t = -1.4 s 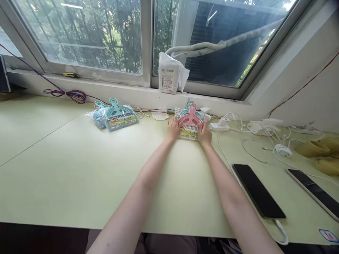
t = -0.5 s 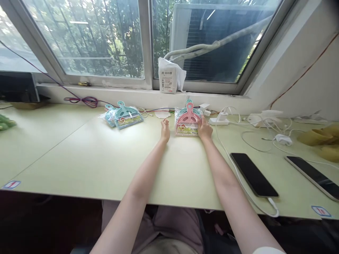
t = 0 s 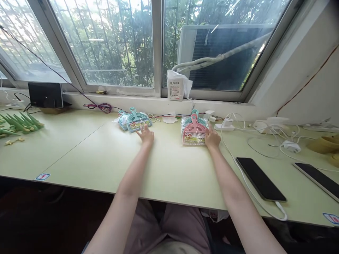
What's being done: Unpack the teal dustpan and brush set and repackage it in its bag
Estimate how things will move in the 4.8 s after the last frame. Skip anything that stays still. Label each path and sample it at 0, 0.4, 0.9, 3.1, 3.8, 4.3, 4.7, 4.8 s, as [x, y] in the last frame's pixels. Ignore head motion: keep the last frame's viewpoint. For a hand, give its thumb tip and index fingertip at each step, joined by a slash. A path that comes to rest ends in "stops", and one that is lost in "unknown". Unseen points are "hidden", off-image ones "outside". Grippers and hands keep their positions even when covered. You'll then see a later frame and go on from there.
teal dustpan: [138, 121] [137, 120] [132, 144] [153, 135] [158, 133] [157, 136] [163, 138] [165, 139]
teal hand brush: [138, 121] [138, 121] [133, 145] [154, 136] [159, 134] [158, 138] [164, 139] [166, 140]
yellow printed label card: [140, 125] [140, 125] [133, 150] [156, 140] [162, 140] [161, 142] [168, 143] [170, 143]
clear plastic bag: [139, 121] [139, 121] [133, 146] [154, 140] [161, 136] [160, 140] [163, 140] [163, 141]
bagged pink dustpan set: [194, 132] [198, 141] stops
left hand: [154, 131]/[150, 122] [137, 133]/[138, 127] [131, 141]/[120, 134] [147, 131]/[149, 132] [148, 131]/[152, 129] [149, 129]/[153, 131] [154, 135]/[156, 135] [155, 139]/[156, 139]
right hand: [206, 127]/[209, 122] [170, 159]/[163, 155] [168, 155]/[166, 157] [162, 150]/[163, 152] [167, 144]/[166, 149] [170, 142]/[169, 143] [170, 143]/[174, 138] [173, 142]/[176, 138]

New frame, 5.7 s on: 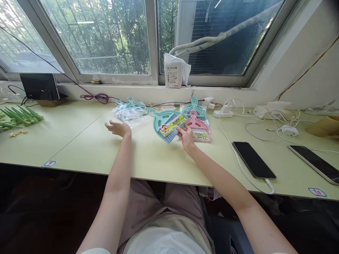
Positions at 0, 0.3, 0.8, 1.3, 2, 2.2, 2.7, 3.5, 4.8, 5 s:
teal dustpan: [166, 123] [164, 124] [145, 130] [145, 137] [150, 140] [147, 139] [140, 142] [130, 146] stops
teal hand brush: [167, 123] [165, 124] [145, 134] [146, 139] [151, 143] [148, 142] [167, 132] [165, 145] stops
yellow printed label card: [172, 126] [170, 127] [168, 145] [174, 144] [185, 145] stops
bagged pink dustpan set: [198, 128] [198, 128] [198, 128] [198, 128] [198, 128] [198, 128] [198, 128] [198, 128] [196, 121] [195, 116]
right hand: [176, 126]/[179, 123] [173, 127]/[177, 123] [167, 139]/[165, 135] [178, 140]/[174, 134] [152, 135]/[157, 135] [146, 130]/[151, 133] [154, 122]/[158, 131] [175, 129]/[177, 130] [204, 127]/[203, 116] [203, 122]/[206, 112]

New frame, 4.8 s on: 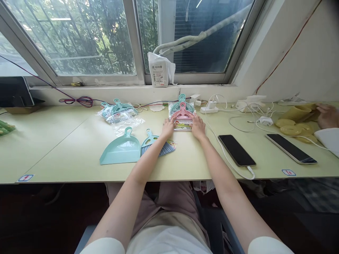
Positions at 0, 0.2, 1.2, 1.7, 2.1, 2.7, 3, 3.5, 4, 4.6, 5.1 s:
teal dustpan: [122, 150] [122, 150] [122, 150] [122, 150] [122, 150] [122, 150] [122, 150] [122, 150] [116, 152] [152, 125] [164, 130]
teal hand brush: [152, 145] [152, 145] [152, 145] [151, 145] [148, 146] [137, 129] [143, 129] [151, 140] [155, 143] [160, 130] [161, 133]
bagged pink dustpan set: [183, 119] [182, 113] [184, 129] stops
left hand: [175, 124]/[176, 117] [174, 120]/[174, 113] [163, 119]/[158, 119] [146, 134]/[143, 134] [149, 137]/[146, 137] [136, 118]/[131, 120] [140, 121]/[137, 124] [155, 129]/[155, 128] [118, 141]/[113, 141] [153, 116]/[153, 118] [162, 121]/[161, 122]
right hand: [192, 125]/[190, 114] [191, 119]/[192, 110] [172, 127]/[164, 124] [165, 136]/[163, 136] [163, 138]/[161, 138] [157, 145]/[156, 143] [162, 129]/[162, 133] [156, 131]/[156, 124] [154, 133]/[154, 130] [168, 120]/[167, 118] [170, 121]/[168, 118]

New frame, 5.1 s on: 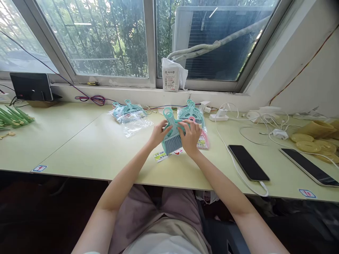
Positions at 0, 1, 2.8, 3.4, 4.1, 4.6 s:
teal dustpan: [174, 134] [162, 136] [160, 121] [162, 121] stops
teal hand brush: [174, 138] [165, 138] [161, 124] [163, 123] stops
yellow printed label card: [161, 155] [161, 155] [170, 127] stops
left hand: [174, 125]/[171, 126] [163, 117]/[161, 118] [160, 126]/[154, 119] [160, 126]/[154, 119] [161, 126]/[156, 119] [162, 126]/[158, 120]
right hand: [180, 126]/[178, 123] [163, 121]/[164, 120] [175, 125]/[172, 124] [176, 124]/[175, 126] [171, 127]/[171, 132] [173, 126]/[173, 129]

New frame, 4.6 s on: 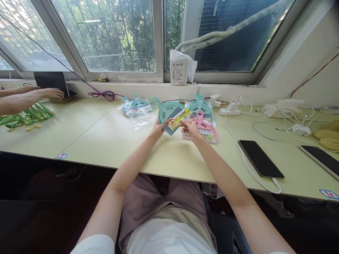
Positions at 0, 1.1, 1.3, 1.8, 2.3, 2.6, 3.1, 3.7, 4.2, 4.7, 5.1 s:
teal dustpan: [171, 114] [173, 115] [173, 115] [171, 111] [173, 112] [175, 113] [173, 116] [169, 124] [168, 124] [172, 121] [168, 120]
teal hand brush: [172, 115] [174, 116] [173, 115] [172, 112] [174, 113] [175, 114] [174, 117] [170, 124] [169, 124] [173, 121] [169, 120]
yellow printed label card: [180, 119] [179, 120] [179, 120] [178, 116] [180, 118] [181, 118] [179, 120] [174, 125] [173, 125] [177, 123] [173, 123]
clear plastic bag: [143, 121] [143, 121] [143, 121] [143, 121] [143, 121] [143, 121] [139, 127] [137, 124] [142, 110] [138, 122] [140, 118]
left hand: [169, 120]/[166, 114] [174, 126]/[170, 116] [173, 124]/[169, 116] [170, 120]/[166, 111] [171, 122]/[168, 112] [161, 112]/[166, 113] [149, 120]/[148, 122] [147, 122]/[149, 123] [151, 117]/[153, 115] [142, 116]/[144, 115] [147, 118]/[150, 117]
right hand: [181, 119]/[181, 123] [181, 119]/[183, 128] [180, 121]/[181, 130] [180, 117]/[183, 119] [179, 119]/[179, 120] [180, 120]/[180, 120] [179, 121]/[180, 120] [175, 126]/[176, 126] [173, 127]/[174, 126] [177, 125]/[177, 124] [174, 125]/[174, 123]

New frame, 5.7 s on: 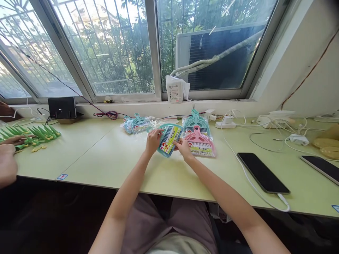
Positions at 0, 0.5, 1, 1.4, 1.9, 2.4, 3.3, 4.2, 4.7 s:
teal dustpan: [168, 138] [167, 135] [166, 138] [171, 131] [170, 131] [172, 130] [177, 127] stops
teal hand brush: [168, 138] [167, 136] [166, 139] [171, 132] [170, 132] [172, 131] [178, 127] stops
yellow printed label card: [172, 140] [172, 138] [171, 141] [176, 135] [175, 136] [176, 136] [182, 134] [179, 136] [179, 136]
clear plastic bag: [156, 127] [148, 126] [150, 126] [147, 121] [156, 122] [169, 123] [177, 124] [175, 127] [177, 127]
left hand: [160, 134]/[164, 132] [145, 126]/[141, 125] [149, 127]/[146, 122] [133, 127]/[130, 128] [141, 125]/[149, 121] [160, 130]/[162, 125] [175, 138]/[170, 133] [173, 138]/[172, 135] [174, 140]/[174, 133]
right hand: [171, 141]/[172, 140] [171, 138]/[173, 139] [170, 142]/[172, 140] [175, 135]/[177, 136] [173, 137]/[175, 138] [174, 137]/[176, 138] [181, 136]/[181, 135] [185, 132]/[183, 133] [186, 129]/[183, 133]

